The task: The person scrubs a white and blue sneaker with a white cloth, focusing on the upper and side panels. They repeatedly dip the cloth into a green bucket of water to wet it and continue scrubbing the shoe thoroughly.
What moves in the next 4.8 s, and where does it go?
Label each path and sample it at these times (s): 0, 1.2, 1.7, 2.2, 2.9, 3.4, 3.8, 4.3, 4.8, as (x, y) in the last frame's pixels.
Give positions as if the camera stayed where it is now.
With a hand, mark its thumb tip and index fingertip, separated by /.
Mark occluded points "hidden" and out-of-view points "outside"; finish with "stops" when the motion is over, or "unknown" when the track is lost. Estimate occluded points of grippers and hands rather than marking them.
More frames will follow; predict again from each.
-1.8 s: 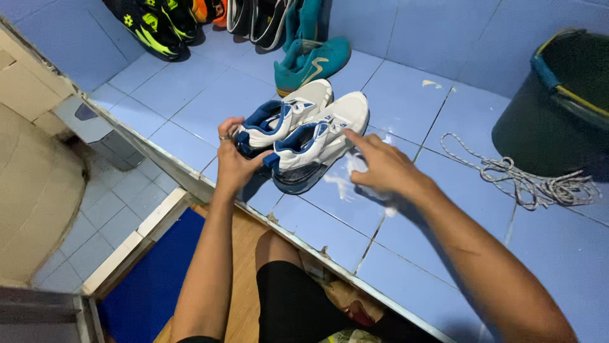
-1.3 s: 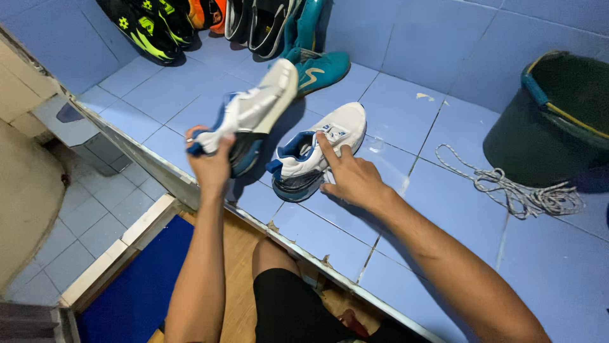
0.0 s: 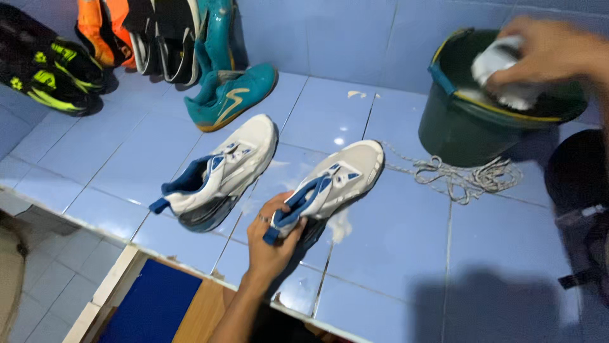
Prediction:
white scrubbing brush: (504, 72) (482, 89) (497, 63) (334, 178) (350, 174) (337, 166) (330, 173) (349, 157) (328, 160)
left hand: (302, 219)/(289, 211) (345, 226)/(323, 164) (313, 235)/(317, 180) (326, 214)/(310, 179) (322, 201)/(308, 183) (322, 200)/(307, 184) (322, 200)/(306, 185) (319, 202)/(303, 186) (318, 203)/(301, 187)
right hand: (492, 86)/(504, 39) (492, 110)/(489, 94) (487, 80)/(501, 39) (328, 185)/(324, 157) (344, 180)/(339, 159) (331, 168)/(325, 152) (322, 180)/(313, 159) (341, 169)/(336, 150) (316, 169)/(315, 158)

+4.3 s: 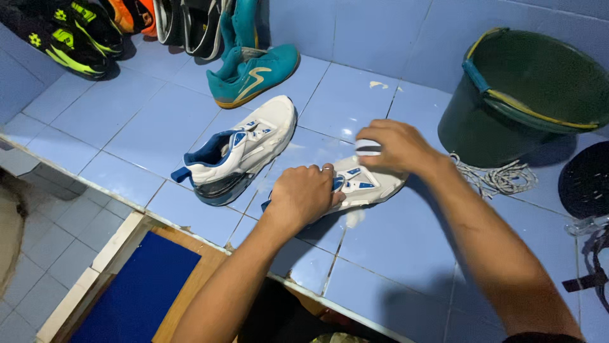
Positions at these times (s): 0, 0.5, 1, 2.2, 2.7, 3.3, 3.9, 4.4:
white scrubbing brush: (369, 150) (349, 150) (347, 146) (385, 149) (367, 161) (383, 164) (392, 160) (421, 174)
left hand: (338, 192)/(321, 175) (337, 193)/(320, 176) (338, 193)/(320, 178) (339, 192)/(320, 176) (341, 192)/(323, 174) (332, 202)/(323, 199) (358, 174)/(371, 177) (413, 156)/(426, 141)
right hand: (360, 161)/(356, 141) (336, 158)/(335, 147) (334, 156)/(334, 144) (374, 158)/(377, 142) (357, 169)/(357, 150) (374, 171)/(377, 153) (381, 163)/(385, 147) (428, 144)/(422, 139)

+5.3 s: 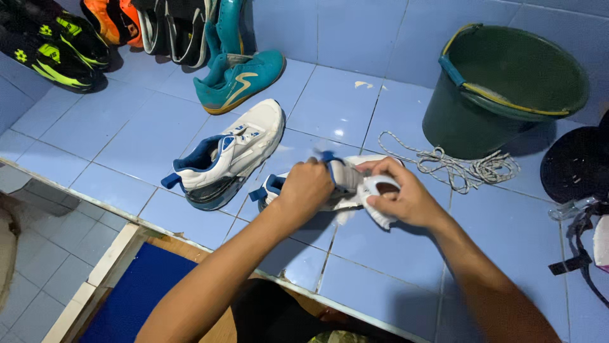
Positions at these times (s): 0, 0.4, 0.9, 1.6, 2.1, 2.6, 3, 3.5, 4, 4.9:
white scrubbing brush: (379, 198) (359, 217) (351, 174) (358, 168) (337, 173) (315, 185) (316, 186) (350, 173) (393, 123) (456, 98)
left hand: (324, 180)/(322, 182) (303, 207)/(301, 203) (285, 222)/(318, 203) (286, 220)/(308, 199) (289, 219)/(307, 199) (288, 222)/(302, 201) (288, 221)/(298, 203) (290, 220)/(302, 202) (291, 223)/(304, 202) (297, 208)/(301, 198)
right hand: (366, 203)/(374, 183) (360, 231)/(356, 210) (338, 181)/(341, 154) (350, 171)/(349, 154) (326, 173)/(321, 155) (309, 191)/(303, 170) (311, 193)/(305, 171) (344, 175)/(342, 158) (383, 119)/(378, 101) (458, 98)/(472, 101)

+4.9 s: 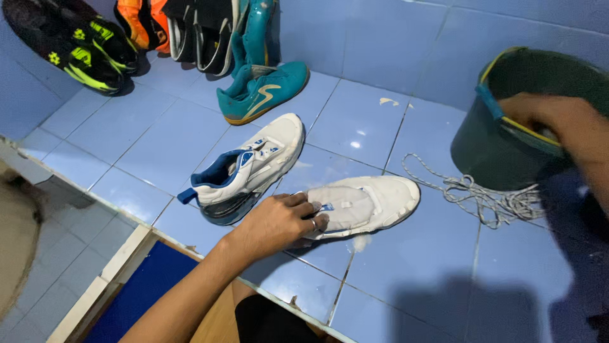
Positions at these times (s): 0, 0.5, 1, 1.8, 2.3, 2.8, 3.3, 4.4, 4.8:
white scrubbing brush: (493, 122) (520, 112) (367, 177) (334, 196) (325, 195) (363, 197) (327, 207) (334, 207) (347, 192)
left hand: (314, 230)/(320, 221) (308, 226)/(317, 218) (296, 245)/(315, 224) (298, 242)/(316, 223) (297, 240)/(317, 223) (299, 242)/(318, 221) (297, 239)/(307, 224) (298, 242)/(306, 225) (299, 242)/(311, 224)
right hand: (491, 119)/(507, 122) (526, 128)/(517, 101) (360, 185)/(357, 151) (331, 195)/(325, 174) (320, 196)/(313, 174) (358, 200)/(354, 179) (319, 210)/(317, 185) (333, 212)/(327, 186) (339, 190)/(332, 171)

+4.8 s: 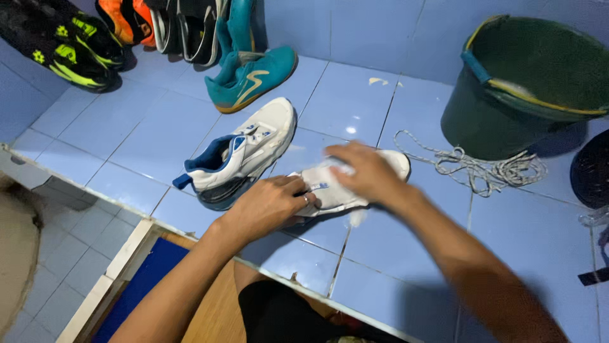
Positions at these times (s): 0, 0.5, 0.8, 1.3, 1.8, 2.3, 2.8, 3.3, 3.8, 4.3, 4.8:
white scrubbing brush: (341, 169) (343, 159) (347, 159) (313, 166) (330, 177) (368, 183) (333, 201) (362, 198) (332, 207) (373, 182) (351, 176)
right hand: (333, 167)/(325, 149) (335, 165)/(323, 147) (335, 168)/(324, 151) (309, 171)/(295, 151) (327, 185)/(316, 163) (359, 190)/(348, 170) (326, 212)/(320, 190) (357, 207)/(349, 192) (328, 218)/(317, 200) (366, 190)/(357, 169) (340, 182)/(333, 160)

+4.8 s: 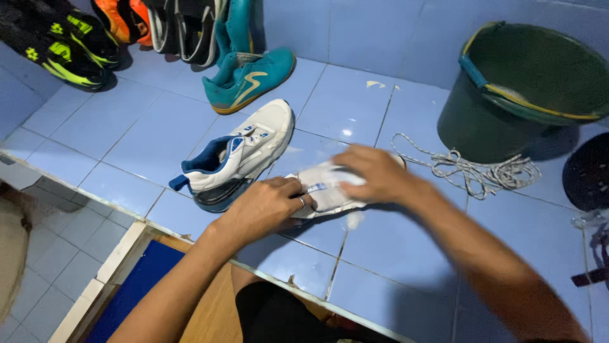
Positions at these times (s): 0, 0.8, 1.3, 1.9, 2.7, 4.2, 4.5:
white scrubbing brush: (348, 178) (319, 173) (333, 171) (321, 176) (333, 194) (352, 195) (349, 197)
right hand: (338, 184)/(330, 161) (312, 179)/(302, 157) (326, 178)/(316, 159) (318, 182)/(306, 159) (326, 204)/(317, 178) (343, 203)/(338, 178) (350, 200)/(345, 176)

